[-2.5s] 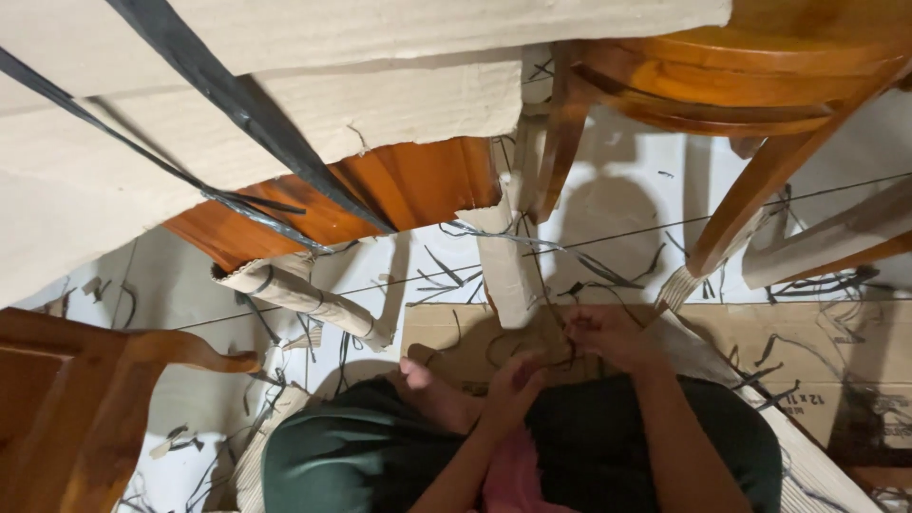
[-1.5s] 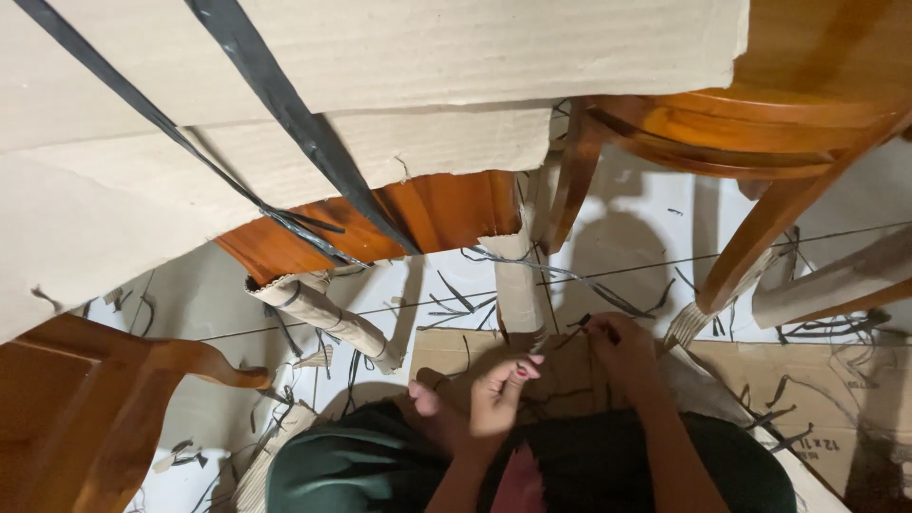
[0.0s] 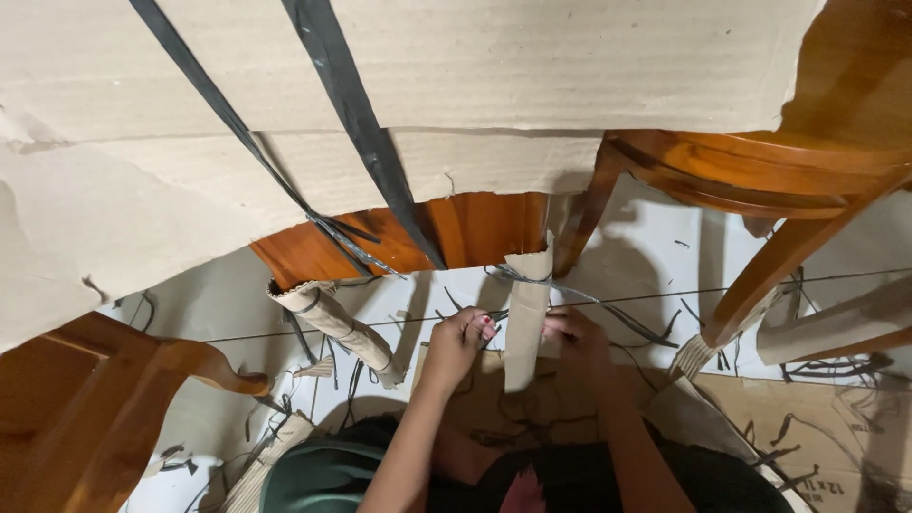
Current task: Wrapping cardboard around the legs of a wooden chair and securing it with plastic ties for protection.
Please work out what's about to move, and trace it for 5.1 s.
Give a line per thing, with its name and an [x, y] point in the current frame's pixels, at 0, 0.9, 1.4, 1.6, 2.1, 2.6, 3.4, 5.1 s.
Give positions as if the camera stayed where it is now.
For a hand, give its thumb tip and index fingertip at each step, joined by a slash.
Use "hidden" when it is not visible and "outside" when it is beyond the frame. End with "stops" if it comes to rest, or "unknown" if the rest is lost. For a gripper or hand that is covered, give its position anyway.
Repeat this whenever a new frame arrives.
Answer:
brown cardboard sleeve: [526, 316] [513, 315] [522, 305] [529, 300] stops
black plastic tie: [502, 315] [491, 310] [480, 308] [478, 309] [489, 332] [487, 293] [498, 304] [530, 324]
left hand: [485, 317]/[493, 324] [472, 301]/[480, 309] [460, 289]/[471, 298] [460, 293]/[469, 301] [480, 341]/[491, 344] [458, 296]/[464, 291] [483, 297]/[493, 311] [545, 359]/[559, 350]
right hand: [541, 323]/[538, 326] [514, 329]/[542, 325] [509, 311]/[529, 312] [512, 310]/[530, 305] [512, 309]/[534, 302] [518, 304]/[533, 295] [513, 306]/[528, 302] [547, 346]/[540, 332]

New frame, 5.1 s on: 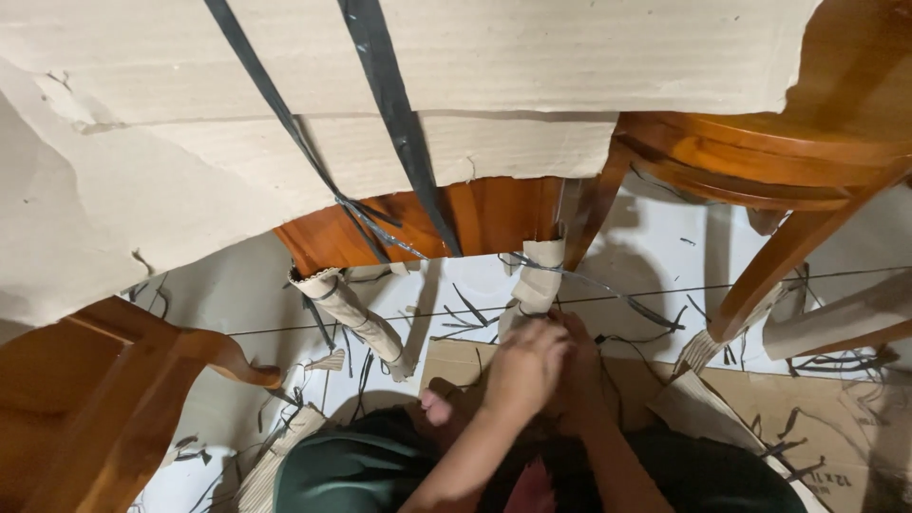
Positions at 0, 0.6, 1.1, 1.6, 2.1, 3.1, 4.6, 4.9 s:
black plastic tie: [534, 315] [555, 325] [552, 331] [539, 327] [536, 327] [531, 330] [541, 320] [538, 323]
left hand: [550, 349]/[562, 340] [553, 326]/[559, 324] [550, 329]/[553, 333] [529, 323]/[534, 323] [531, 339]/[539, 343] [524, 339]/[527, 344] [519, 325]/[511, 318] [524, 319]/[522, 323]
right hand: [551, 337]/[544, 324] [574, 328]/[568, 333] [567, 330]/[565, 327] [547, 334]/[545, 332] [542, 341]/[533, 335] [540, 334]/[544, 333] [576, 314]/[570, 318] [575, 328]/[564, 326]

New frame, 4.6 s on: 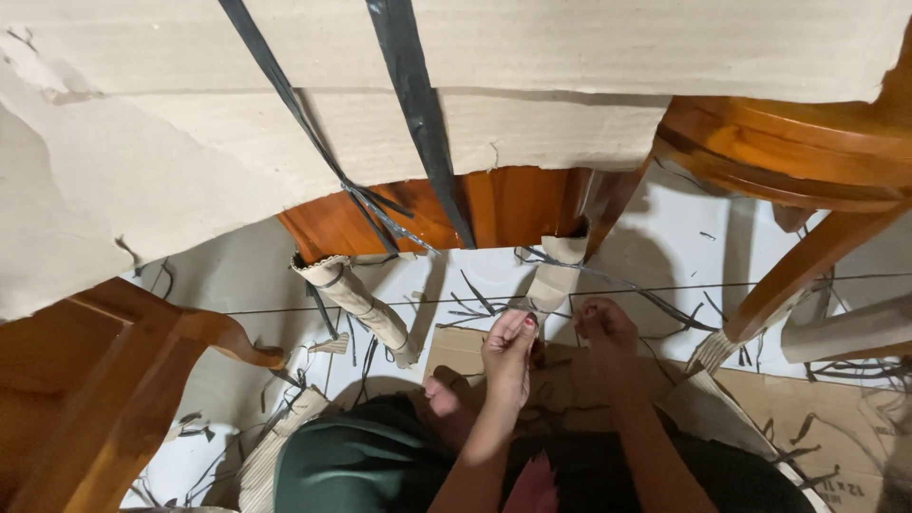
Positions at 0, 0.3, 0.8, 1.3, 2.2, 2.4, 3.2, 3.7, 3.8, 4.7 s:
left hand: [528, 317]/[520, 310] [535, 312]/[532, 316] [545, 318]/[547, 316] [539, 319]/[539, 325] [532, 325]/[518, 303] [534, 324]/[514, 308] [526, 322]/[511, 315] [505, 327]/[498, 322] [508, 354]/[501, 342] [496, 386]/[494, 372]
right hand: [589, 309]/[583, 314] [588, 324]/[576, 322] [558, 348]/[548, 352] [548, 325]/[548, 322] [547, 326]/[543, 318] [542, 326]/[540, 318] [552, 332]/[545, 325] [579, 321]/[585, 317] [590, 334]/[594, 327] [551, 396]/[557, 398]

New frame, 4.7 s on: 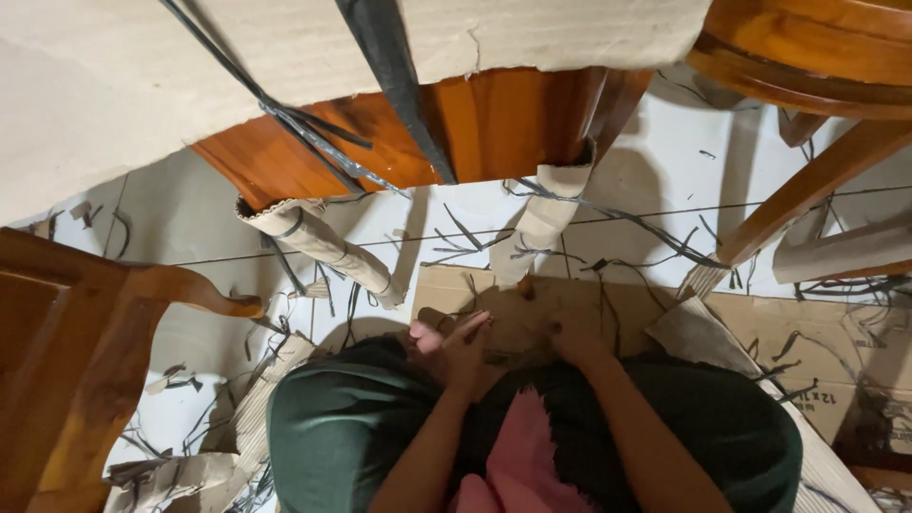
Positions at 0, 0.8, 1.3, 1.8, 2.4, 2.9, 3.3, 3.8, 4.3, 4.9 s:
black plastic tie: hidden [547, 307] [560, 277] [558, 270] [572, 262] [518, 280] [518, 277] [506, 275] [529, 282] [538, 290]
left hand: [489, 324]/[486, 310] [501, 330]/[502, 328] [514, 272]/[516, 240] [528, 271]/[512, 251] [532, 270]/[512, 265] [528, 273]/[511, 262] [495, 251]/[504, 247] [500, 276]/[513, 275] [535, 286]/[530, 276] [536, 288]/[544, 284]
right hand: [545, 329]/[550, 330] [571, 304]/[569, 302] [579, 282]/[586, 281] [583, 280]/[579, 267] [606, 251]/[604, 257] [532, 272]/[530, 259] [511, 274]/[523, 260] [513, 278]/[532, 275] [547, 296]/[546, 293] [549, 311]/[541, 301]

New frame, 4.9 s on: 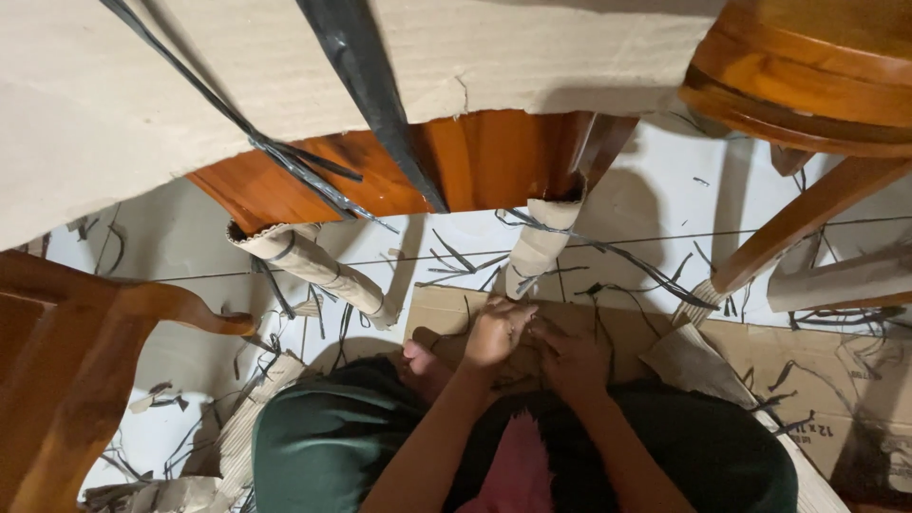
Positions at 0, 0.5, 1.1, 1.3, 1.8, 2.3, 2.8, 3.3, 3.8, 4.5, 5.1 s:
black plastic tie: [532, 316] [535, 318] [521, 315] [520, 318] [524, 316] [519, 317] [520, 318] [515, 306] [521, 302] [519, 310] [516, 311]
left hand: [529, 315]/[538, 310] [525, 318]/[529, 318] [525, 327]/[521, 340] [529, 339]/[523, 343] [525, 333]/[523, 340] [509, 329]/[511, 335] [501, 330]/[507, 334] [461, 311]/[458, 310] [493, 305]/[501, 308] [520, 308]/[519, 307] [512, 309]/[517, 311]
right hand: [542, 339]/[535, 328] [537, 315]/[541, 311] [523, 311]/[524, 308] [520, 320]/[518, 313] [526, 315]/[528, 314] [521, 319]/[528, 319] [535, 322]/[522, 326] [548, 298]/[550, 300] [543, 300]/[551, 298] [516, 330]/[519, 328] [511, 327]/[515, 322]

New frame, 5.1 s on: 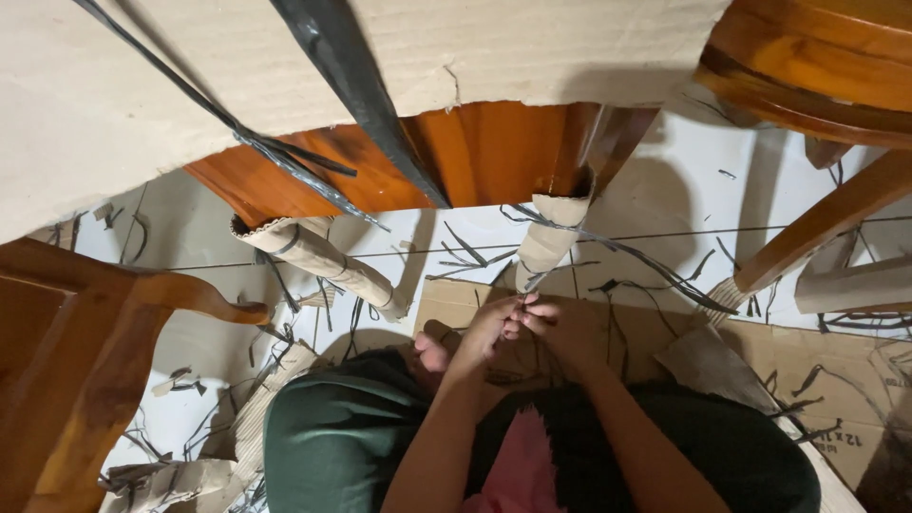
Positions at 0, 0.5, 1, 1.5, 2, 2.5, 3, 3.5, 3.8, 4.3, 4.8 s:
left hand: [519, 300]/[525, 302] [528, 301]/[525, 295] [529, 304]/[524, 298] [527, 304]/[523, 298] [526, 304]/[522, 297] [520, 306]/[517, 296] [521, 303]/[519, 297] [515, 302]/[518, 298] [516, 303]/[518, 301] [499, 292]/[511, 300] [503, 308]/[500, 300]
right hand: [516, 318]/[521, 313] [535, 314]/[535, 306] [533, 301]/[531, 296] [527, 306]/[529, 301] [527, 304]/[531, 297] [524, 305]/[536, 293] [527, 306]/[524, 298] [527, 316]/[531, 317] [529, 316]/[529, 320] [551, 294]/[553, 294] [575, 299]/[578, 294]

